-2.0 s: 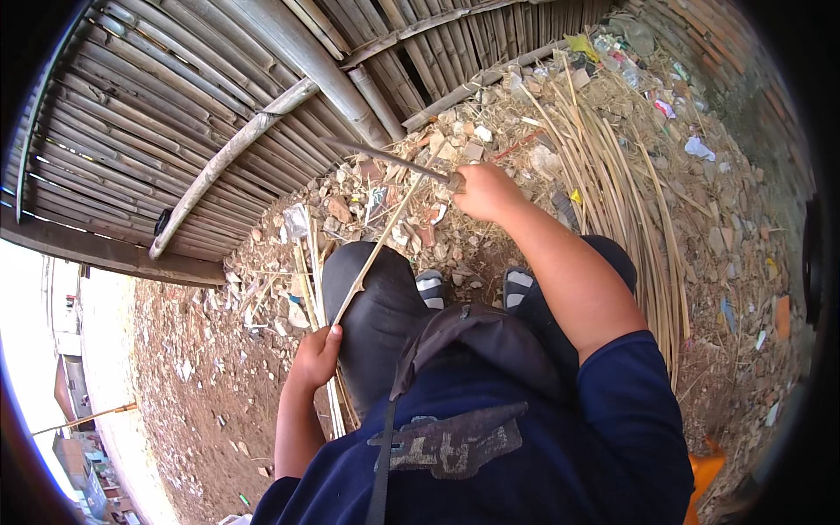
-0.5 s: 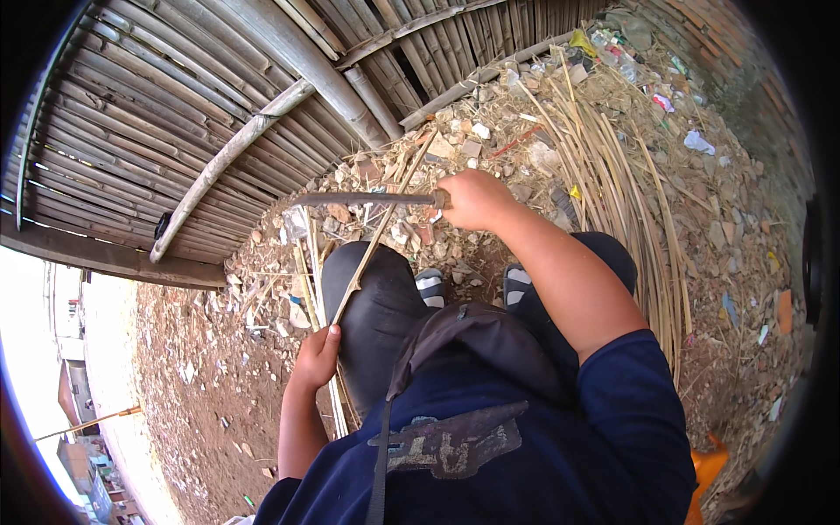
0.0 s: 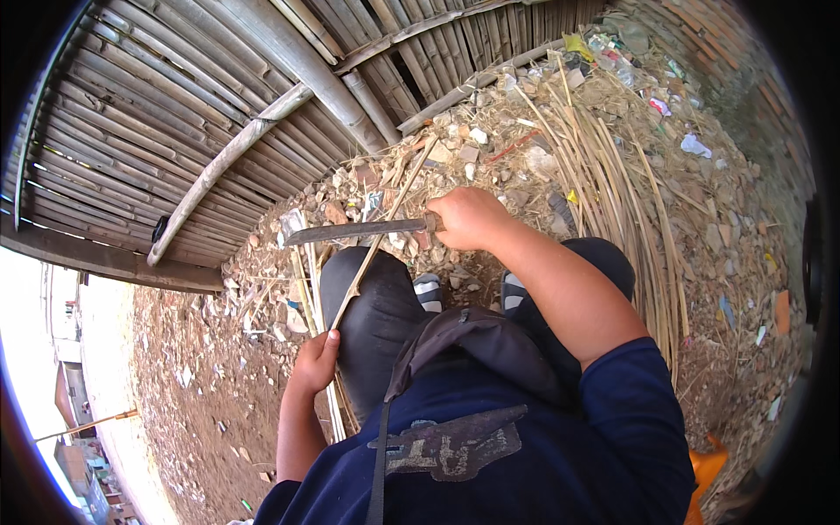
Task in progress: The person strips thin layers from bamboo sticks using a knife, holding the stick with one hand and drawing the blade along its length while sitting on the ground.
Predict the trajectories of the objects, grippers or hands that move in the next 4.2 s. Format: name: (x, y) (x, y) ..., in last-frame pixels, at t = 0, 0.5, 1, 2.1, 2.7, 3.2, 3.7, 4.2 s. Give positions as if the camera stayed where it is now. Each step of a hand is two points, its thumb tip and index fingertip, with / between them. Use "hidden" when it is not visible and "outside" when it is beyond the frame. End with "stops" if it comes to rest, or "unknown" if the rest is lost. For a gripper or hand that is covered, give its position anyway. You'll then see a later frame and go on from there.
long knife with wooden handle: (367, 228) (376, 206) (387, 185) (389, 178) (397, 164) (382, 197) (384, 188) (396, 174)
right hand: (447, 234)/(442, 219) (452, 226)/(447, 209) (454, 217)/(454, 201) (456, 210)/(455, 194) (463, 201)/(463, 185) (454, 218)/(455, 203) (457, 214)/(455, 201) (461, 209)/(461, 196)

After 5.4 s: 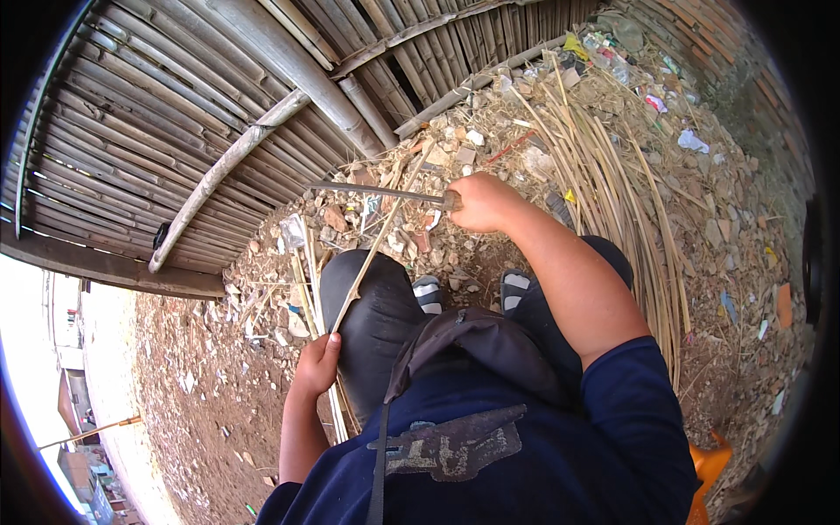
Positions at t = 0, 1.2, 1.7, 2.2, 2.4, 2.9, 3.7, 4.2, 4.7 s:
long knife with wooden handle: (386, 192) (408, 156) (464, 115) (458, 107) (470, 108) (471, 102) (595, 108) (642, 242) (646, 272)
short bamboo strip with a knot: (375, 245) (375, 245) (372, 236) (285, 261) (269, 280) (333, 333) (340, 311) hidden hidden
left hand: (335, 333)/(334, 356) (334, 330)/(335, 355) (334, 333)/(336, 357) (296, 348)/(306, 359) (291, 357)/(295, 369) (351, 384)/(332, 385) (340, 362)/(325, 359) (339, 371)/(321, 369) (343, 357)/(327, 355)
right hand: (455, 220)/(457, 204) (466, 199)/(466, 190) (495, 168)/(502, 162) (487, 166)/(498, 162) (492, 167)/(500, 162) (489, 162)/(497, 163) (603, 188)/(613, 192) (637, 297)/(645, 301) (639, 324)/(646, 325)

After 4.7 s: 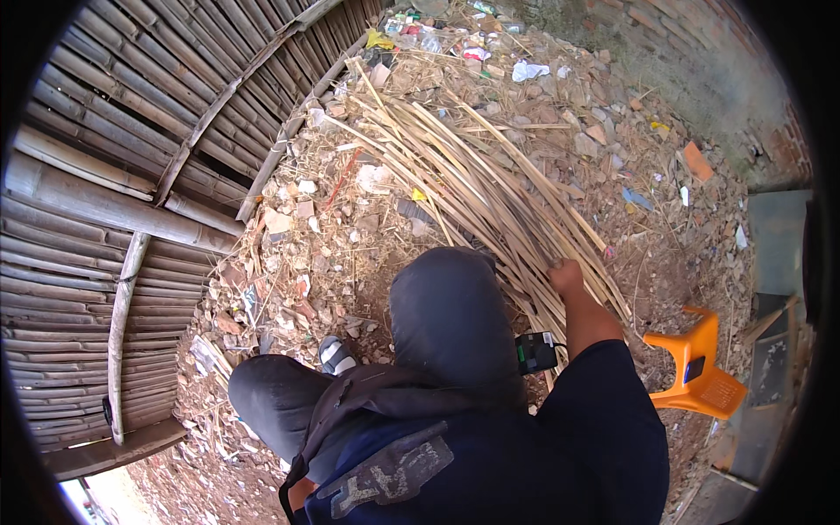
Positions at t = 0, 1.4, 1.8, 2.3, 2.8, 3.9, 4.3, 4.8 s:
long knife with wooden handle: (530, 220) (546, 218) (521, 179) (438, 191) (335, 331) (248, 341) (238, 311) (252, 338)
long thin bamboo strip: hidden hidden (532, 171) (448, 210) (359, 353) (270, 326) (273, 328) (273, 338)
left hand: (306, 439)/(293, 443) (292, 439)/(286, 438) (229, 426)/(227, 420) outside/(110, 516) (243, 423)/(219, 407) (291, 454)/(293, 465) (290, 451)/(292, 463) (284, 449)/(289, 462)
right hand: (548, 271)/(557, 266) (568, 271)/(572, 260) (563, 229)/(568, 214) (525, 233)/(526, 208) (443, 324)/(420, 282) (305, 316)/(299, 299) (302, 301)/(302, 288) (307, 311)/(307, 295)

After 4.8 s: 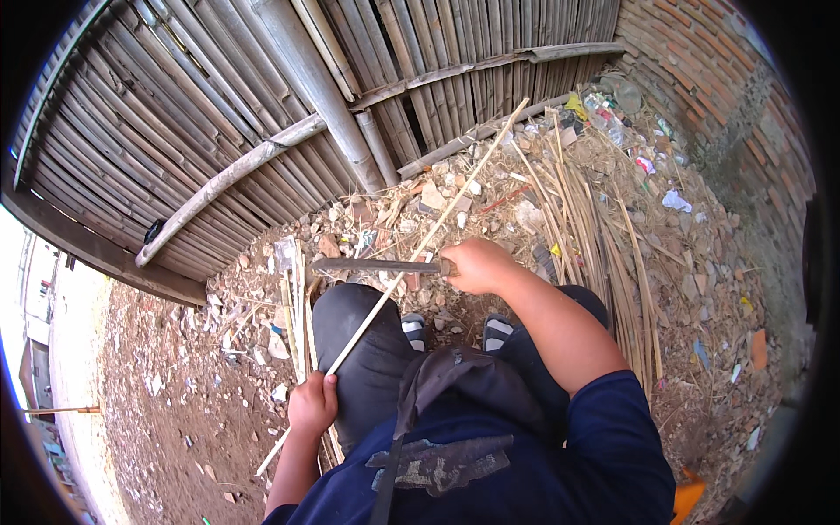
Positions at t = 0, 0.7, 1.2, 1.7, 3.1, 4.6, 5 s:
long knife with wooden handle: (386, 265) (435, 208) (392, 242) (422, 207) (419, 219) (414, 223) (387, 254)
long thin bamboo strip: (399, 278) (404, 281) (391, 273) (387, 282) (395, 297) (387, 295) (384, 291)
left hand: (332, 374)/(323, 388) (333, 372)/(322, 385) (330, 368)/(323, 381) (330, 370)/(319, 384) (331, 391)/(329, 412) stops
right hand: (454, 276)/(460, 264) (469, 250)/(476, 242) (453, 273)/(454, 263) (463, 249)/(468, 238) (455, 261)/(458, 252) (460, 259)/(461, 253) (451, 278)/(447, 269)

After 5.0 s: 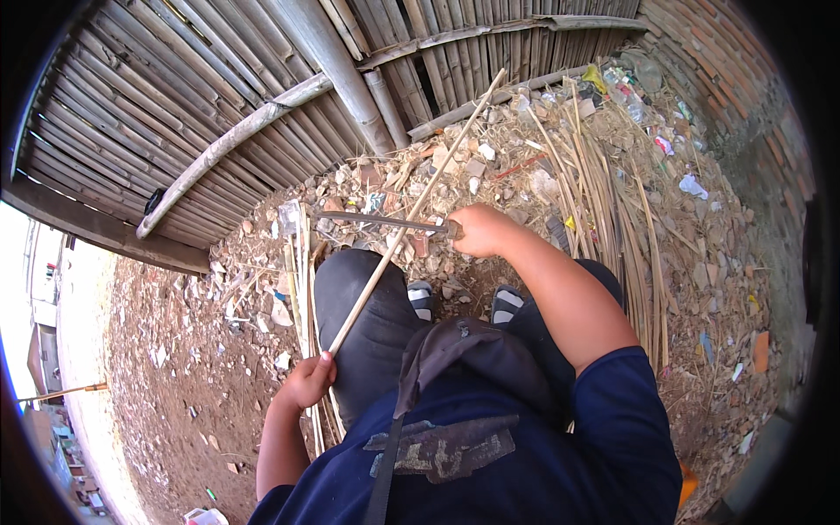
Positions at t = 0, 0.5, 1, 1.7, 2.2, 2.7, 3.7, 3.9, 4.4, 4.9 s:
long knife with wooden handle: (388, 220) (420, 174) (410, 178) (387, 224) (380, 239) (382, 236) (416, 184) (381, 226) (413, 177) (404, 183)
long thin bamboo strip: (386, 259) (386, 259) (386, 252) (397, 256) (397, 260) (400, 261) (394, 256) (396, 248) (394, 219) (383, 246)
left hand: (326, 352)/(331, 383) (328, 354)/(328, 381) (332, 350)/(322, 366) (330, 348)/(319, 363) (330, 346)/(316, 361) (329, 342)/(314, 356) (329, 341)/(316, 355) (328, 343)/(315, 356) (324, 349)/(313, 361) (319, 387)/(308, 388)
right hand: (457, 245)/(453, 236) (468, 219)/(472, 204) (466, 223)/(469, 213) (457, 244)/(459, 238) (459, 247)/(458, 240) (459, 250)/(452, 235) (469, 228)/(472, 220) (455, 246)/(455, 236) (469, 217)/(470, 196) (450, 232)/(448, 206)

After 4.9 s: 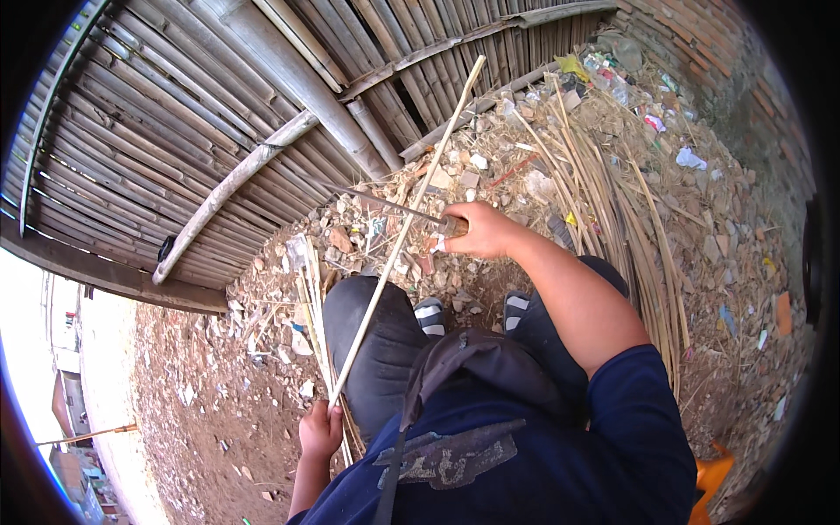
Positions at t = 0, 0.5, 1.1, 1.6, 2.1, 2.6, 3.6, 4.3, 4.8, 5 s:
long knife with wooden handle: (396, 206) (384, 241) (386, 225) (391, 219) (379, 247) (383, 257) (389, 244) (382, 251) (380, 254) (409, 203)
long thin bamboo strip: (388, 268) (388, 269) (390, 278) (389, 280) (387, 283) (390, 291) (393, 289) (392, 293) (399, 282) (392, 291)
left hand: (339, 408)/(329, 410) (345, 385)/(340, 393) (344, 377)/(339, 387) (345, 378)/(339, 388) (344, 380)/(337, 389) (344, 377)/(336, 387) (350, 373)/(340, 384) stops
right hand: (445, 247)/(443, 222) (454, 258)/(449, 238) (454, 249)/(455, 238) (455, 242)/(458, 231) (459, 254)/(454, 245) (461, 256)/(459, 251) (460, 256)/(459, 250) (460, 255)/(461, 248) (456, 258)/(458, 245) (467, 233)/(471, 222)

